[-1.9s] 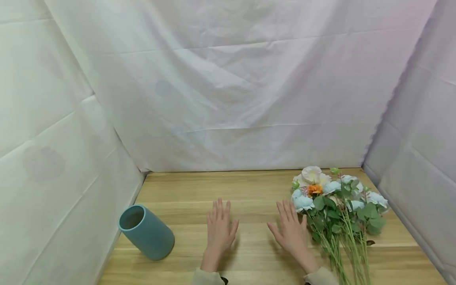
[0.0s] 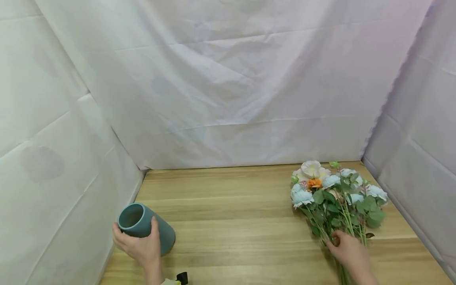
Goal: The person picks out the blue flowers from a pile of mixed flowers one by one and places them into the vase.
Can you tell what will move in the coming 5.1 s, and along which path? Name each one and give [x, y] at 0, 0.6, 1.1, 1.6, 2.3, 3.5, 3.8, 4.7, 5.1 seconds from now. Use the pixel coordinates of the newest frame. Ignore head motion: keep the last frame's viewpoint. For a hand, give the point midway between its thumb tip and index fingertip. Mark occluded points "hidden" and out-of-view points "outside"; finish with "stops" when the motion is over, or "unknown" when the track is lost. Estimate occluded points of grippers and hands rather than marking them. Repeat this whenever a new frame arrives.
teal ceramic vase: [147, 230] [147, 229] [147, 230] [148, 230] [150, 230] [169, 223] [177, 220] [190, 217] [197, 215]
light blue flower stem: [314, 216] [313, 219] [313, 219] [314, 212] [314, 186] [301, 174] [297, 172] [286, 170] [286, 170]
left hand: [132, 222] [133, 222] [134, 223] [135, 224] [138, 222] [159, 215] [168, 213] [182, 209] [191, 208]
right hand: [330, 244] [333, 255] [338, 257] [336, 251] [325, 226] [308, 212] [303, 210] [291, 206] [291, 205]

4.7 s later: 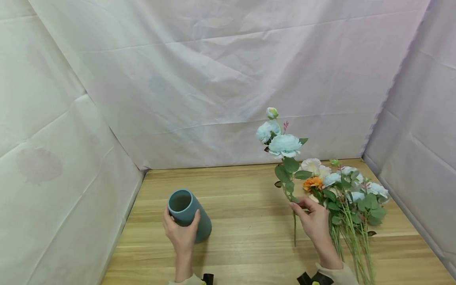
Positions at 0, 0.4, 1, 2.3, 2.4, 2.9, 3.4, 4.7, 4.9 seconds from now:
teal ceramic vase: [190, 216] [197, 215] [203, 214] [207, 213] [208, 213] [211, 212] [212, 212] stops
light blue flower stem: [288, 169] [287, 169] [286, 168] [275, 168] [273, 168] [271, 169] [267, 168] stops
left hand: [182, 209] [191, 208] [198, 207] [202, 205] [203, 205] [206, 205] [207, 205] [257, 215] [262, 215]
right hand: [293, 205] [292, 204] [290, 203] [278, 203] [278, 203] [275, 202] [272, 203] [267, 203] [265, 203]

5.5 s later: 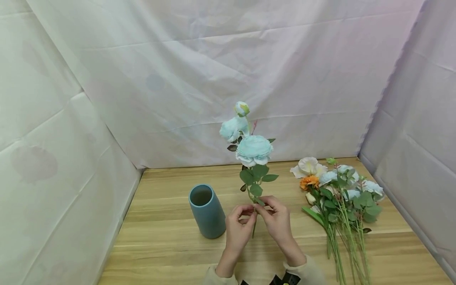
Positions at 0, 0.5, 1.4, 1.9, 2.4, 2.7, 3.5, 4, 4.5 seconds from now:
light blue flower stem: [253, 172] [250, 173] [230, 168] [211, 148] [180, 132] [161, 125] [164, 134] [171, 143] [177, 147]
left hand: [256, 212] [255, 214] [236, 208] [221, 194] [205, 179] [197, 175] [192, 179] [193, 186] [195, 191]
right hand: [254, 204] [253, 207] [266, 211] [275, 213] [284, 214] [287, 215] [287, 216] [286, 217] [294, 217]

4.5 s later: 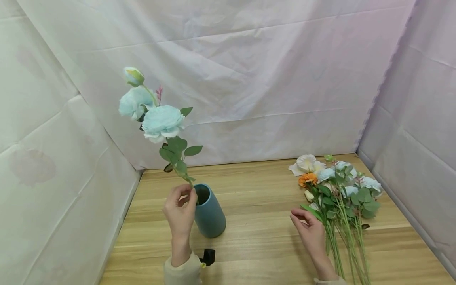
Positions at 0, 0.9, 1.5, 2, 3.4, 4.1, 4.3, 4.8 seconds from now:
light blue flower stem: [173, 147] [174, 153] [164, 162] [174, 162] [183, 168] [189, 177] stops
light blue flower stem: [337, 192] [337, 192] [337, 192] [337, 192] [338, 191] [339, 189] [339, 187] [338, 177]
left hand: [192, 191] [192, 194] [189, 198] [190, 201] [198, 199] [198, 199] [198, 199] [207, 203]
right hand: [293, 215] [318, 220] [337, 223] [351, 226] [351, 229] [351, 228] [351, 226] [351, 218]

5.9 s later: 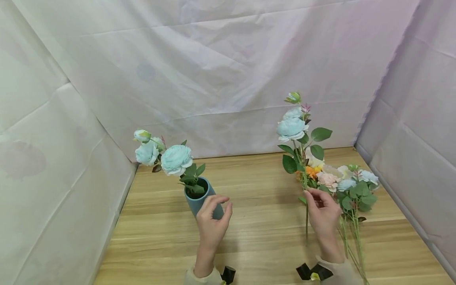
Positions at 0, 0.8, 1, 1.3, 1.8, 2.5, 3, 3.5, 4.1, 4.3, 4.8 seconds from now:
light blue flower stem: [299, 154] [281, 152] [275, 150] [268, 152] [257, 155] [247, 160] [245, 161] [240, 158] [229, 152] [222, 148] [204, 138]
left hand: [230, 203] [240, 205] [243, 205] [245, 206] [255, 208] [259, 211] [258, 212] [253, 211] [241, 204] [236, 202] [224, 194]
right hand: [308, 191] [290, 189] [285, 189] [277, 190] [266, 192] [256, 197] [255, 198] [256, 197] [270, 199] [276, 199] [302, 197]

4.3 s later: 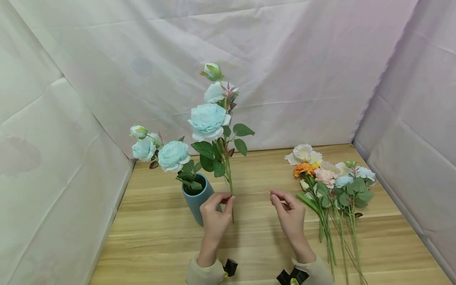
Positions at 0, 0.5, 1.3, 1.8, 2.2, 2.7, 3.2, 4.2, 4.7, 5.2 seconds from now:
light blue flower stem: [219, 145] [202, 134] [183, 117] [168, 104] [158, 95] [151, 87] [155, 102] [166, 123] [171, 130] [173, 137]
left hand: [234, 199] [222, 191] [209, 179] [199, 172] [193, 167] [188, 162] [187, 167] [190, 180] [191, 184] [192, 187]
right hand: [273, 196] [299, 194] [309, 196] [310, 197] [309, 198] [309, 199] [309, 199] [326, 205] [333, 209] [342, 212]

